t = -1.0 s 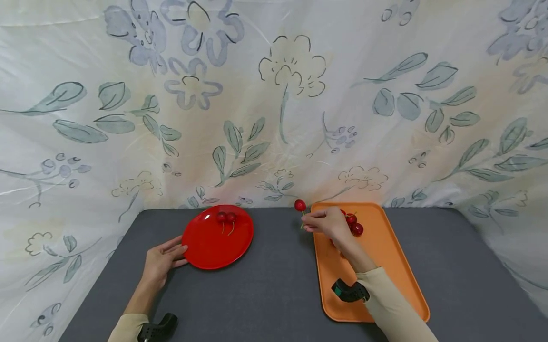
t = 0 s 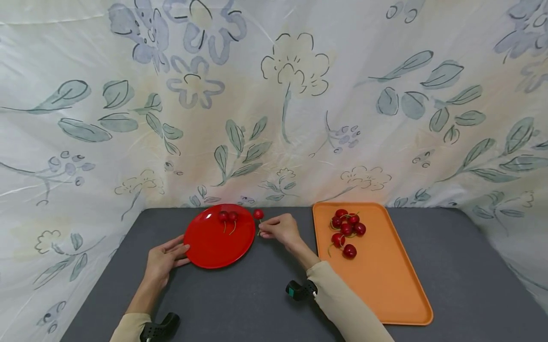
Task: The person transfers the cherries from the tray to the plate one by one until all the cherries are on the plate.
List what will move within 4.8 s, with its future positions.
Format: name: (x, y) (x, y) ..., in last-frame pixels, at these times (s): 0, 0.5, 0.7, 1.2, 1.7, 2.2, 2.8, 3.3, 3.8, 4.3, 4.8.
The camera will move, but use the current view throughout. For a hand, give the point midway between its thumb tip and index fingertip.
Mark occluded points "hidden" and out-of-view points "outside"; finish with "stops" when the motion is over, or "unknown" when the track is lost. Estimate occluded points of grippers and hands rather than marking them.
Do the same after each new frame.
red cherry with stem: (259, 215) (244, 217) (241, 218) (239, 220) stops
right hand: (261, 227) (249, 229) (246, 228) (244, 229) (243, 230) (243, 225) (280, 209) (330, 211) (353, 218) (360, 237) (359, 235)

